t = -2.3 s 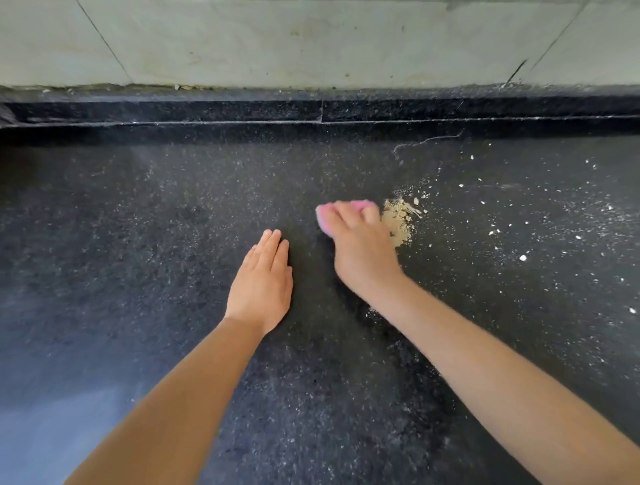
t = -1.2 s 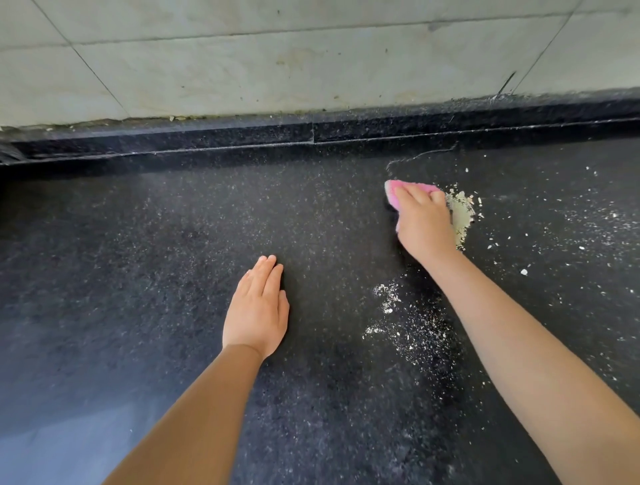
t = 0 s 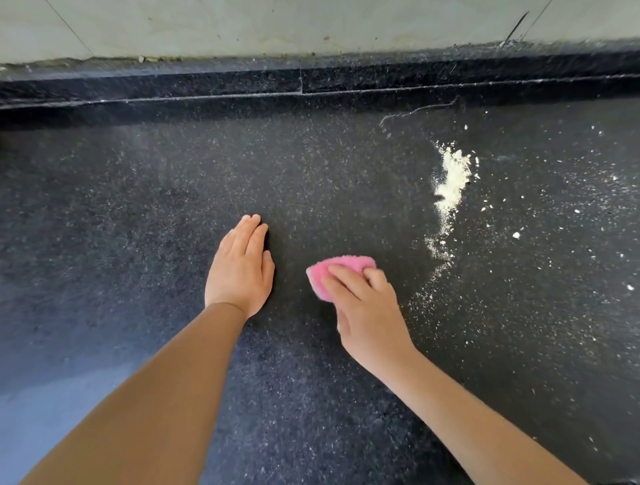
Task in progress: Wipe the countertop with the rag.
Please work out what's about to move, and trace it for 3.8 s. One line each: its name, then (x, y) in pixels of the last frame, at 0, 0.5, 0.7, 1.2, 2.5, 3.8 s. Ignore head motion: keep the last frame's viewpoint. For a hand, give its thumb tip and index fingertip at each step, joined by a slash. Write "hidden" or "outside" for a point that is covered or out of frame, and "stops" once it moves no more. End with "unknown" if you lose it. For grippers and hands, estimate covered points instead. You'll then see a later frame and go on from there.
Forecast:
pink rag: (339, 274) (368, 260) (334, 337) (358, 338) (487, 340) (76, 405)
left hand: (262, 245)/(257, 217) (262, 244)/(256, 216) (257, 262)/(252, 244) (236, 403)/(230, 370) (235, 433)/(222, 400) outside
right hand: (345, 311)/(326, 280) (371, 291)/(352, 264) (338, 377)/(318, 340) (368, 378)/(339, 341) (488, 370)/(468, 327) (98, 428)/(47, 409)

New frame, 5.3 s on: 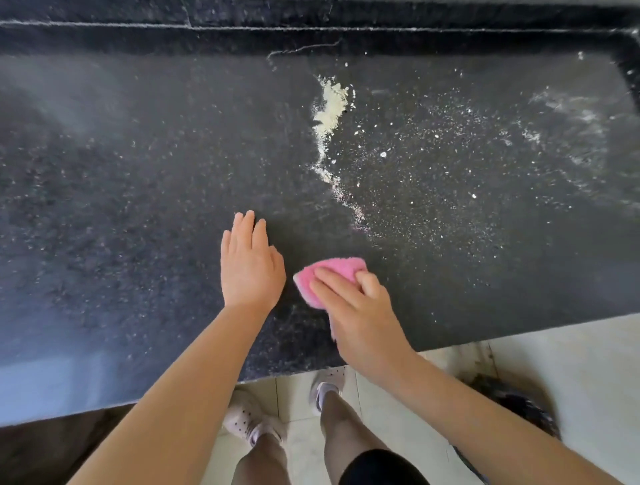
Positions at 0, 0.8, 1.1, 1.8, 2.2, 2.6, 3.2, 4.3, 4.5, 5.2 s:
pink rag: (328, 278) (354, 298) (429, 266) (431, 217) (335, 248) (404, 185) (356, 192) (355, 184) (316, 193) (303, 164)
left hand: (263, 244)/(254, 218) (267, 248)/(253, 228) (269, 248)/(252, 228) (268, 247)/(250, 229) (268, 249)/(252, 230) (269, 250)/(254, 234) (267, 252)/(254, 235) (268, 245)/(252, 234) (268, 244)/(254, 229) (248, 241)/(248, 236)
right hand: (339, 303)/(313, 275) (368, 326)/(342, 302) (440, 297)/(420, 261) (442, 238)/(419, 218) (353, 267)/(324, 256) (407, 197)/(392, 184) (363, 218)/(346, 197) (364, 200)/(342, 188) (327, 211)/(309, 199) (311, 185)/(295, 171)

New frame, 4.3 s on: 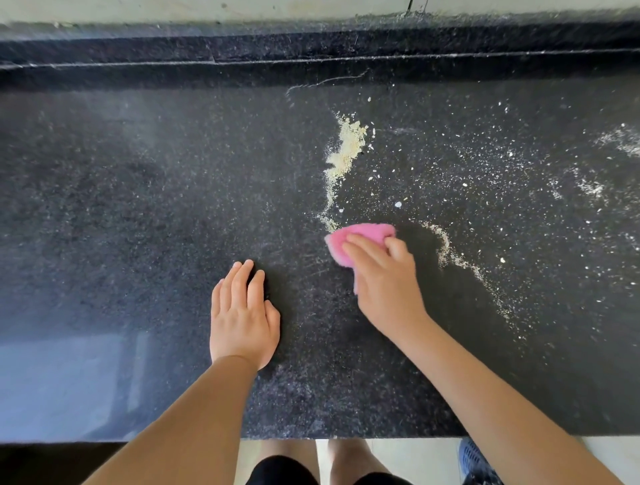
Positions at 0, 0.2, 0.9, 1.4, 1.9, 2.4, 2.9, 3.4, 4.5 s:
pink rag: (358, 243) (317, 246) (308, 213) (307, 180) (430, 171) (347, 133) (312, 99) (421, 128) (371, 98)
left hand: (262, 298)/(252, 280) (263, 297)/(253, 276) (243, 292)/(246, 284) (234, 197)/(236, 198) (258, 131)/(254, 106) (265, 132)/(263, 106) (266, 131)/(264, 105) (267, 135)/(265, 120) (263, 129)/(265, 152)
right hand: (364, 264)/(345, 244) (326, 268)/(309, 252) (313, 237)/(299, 218) (307, 200)/(299, 181) (421, 174)/(425, 166) (343, 154)/(334, 140) (308, 123)/(299, 106) (412, 146)/(404, 120) (380, 107)/(339, 110)

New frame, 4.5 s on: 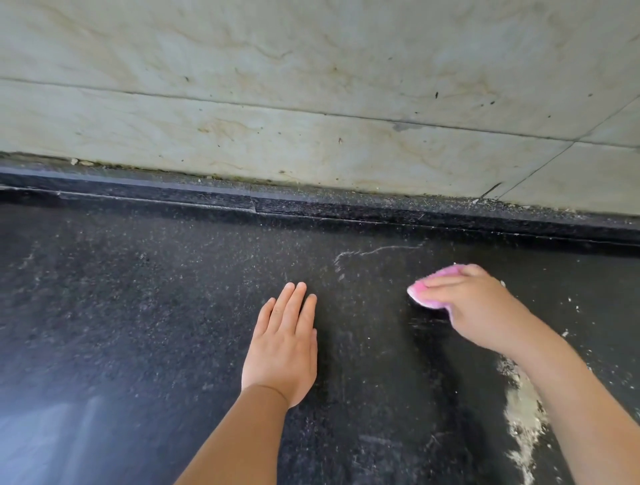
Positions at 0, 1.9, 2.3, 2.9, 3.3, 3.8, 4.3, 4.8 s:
pink rag: (436, 286) (298, 222) (433, 237) (458, 243) (495, 275) (484, 312) (420, 301) (373, 332)
left hand: (309, 313)/(299, 315) (317, 329)/(305, 304) (307, 314)/(295, 307) (306, 325)/(293, 302) (306, 325)/(293, 299) (308, 324)/(293, 300) (310, 321)/(301, 288) (311, 320)/(306, 282)
right hand: (445, 297)/(396, 291) (306, 238)/(297, 237) (447, 257)/(408, 251) (462, 253)/(438, 237) (498, 279)/(459, 268) (495, 307)/(459, 310) (414, 341)/(396, 295) (367, 365)/(347, 309)

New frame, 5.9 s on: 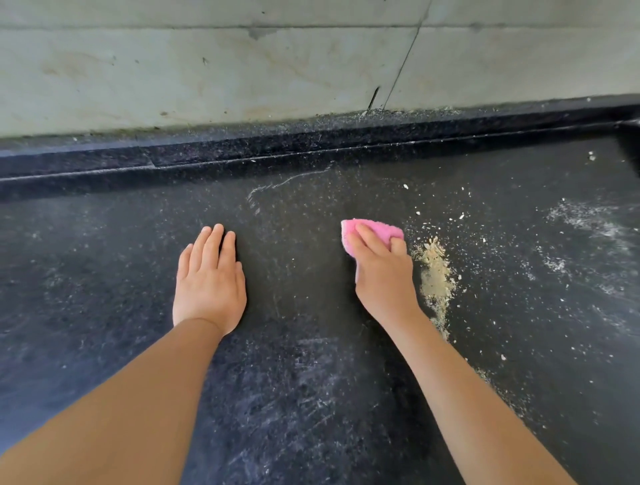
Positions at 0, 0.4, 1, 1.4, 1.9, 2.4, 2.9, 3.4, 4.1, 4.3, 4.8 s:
pink rag: (369, 237) (428, 165) (445, 196) (458, 156) (442, 149) (442, 164) (433, 197) (416, 210) (462, 213) (465, 223) (471, 250)
left hand: (235, 255)/(224, 223) (242, 247)/(228, 216) (345, 211)/(326, 188) (346, 214)/(328, 190) (346, 214)/(328, 189) (347, 212)/(329, 186) (344, 216)/(327, 194) (349, 215)/(328, 188) (328, 294)/(317, 258) stops
right hand: (369, 269)/(348, 234) (429, 164)/(406, 152) (457, 193)/(421, 196) (458, 165)/(437, 156) (445, 155)/(423, 140) (452, 159)/(420, 167) (446, 191)/(415, 195) (430, 227)/(408, 226) (468, 238)/(439, 213) (472, 244)/(450, 227) (474, 272)/(454, 242)

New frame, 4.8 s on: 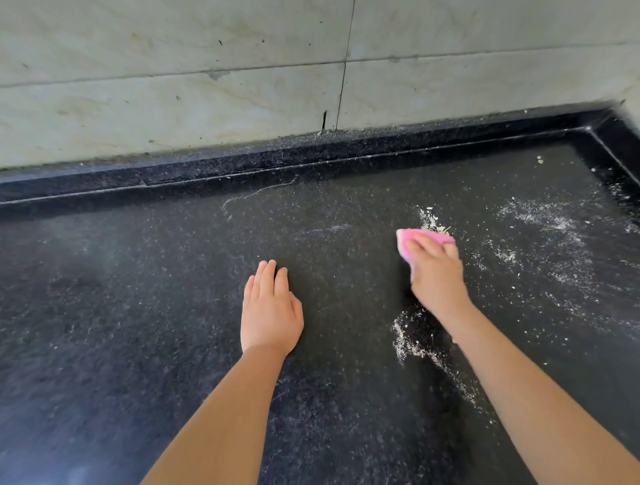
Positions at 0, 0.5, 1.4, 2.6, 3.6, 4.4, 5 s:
pink rag: (422, 245) (366, 326) (450, 302) (503, 457) (540, 369) (563, 339) (580, 355)
left hand: (287, 283)/(277, 256) (283, 286)/(275, 261) (282, 288)/(276, 262) (350, 433)/(317, 401) (352, 431)/(324, 395) (395, 404)/(376, 372) (442, 327)/(416, 299)
right hand: (425, 264)/(407, 239) (372, 368)/(353, 327) (453, 321)/(434, 295) outside/(492, 472) (554, 393)/(517, 361) (589, 356)/(546, 337) (603, 373)/(573, 364)

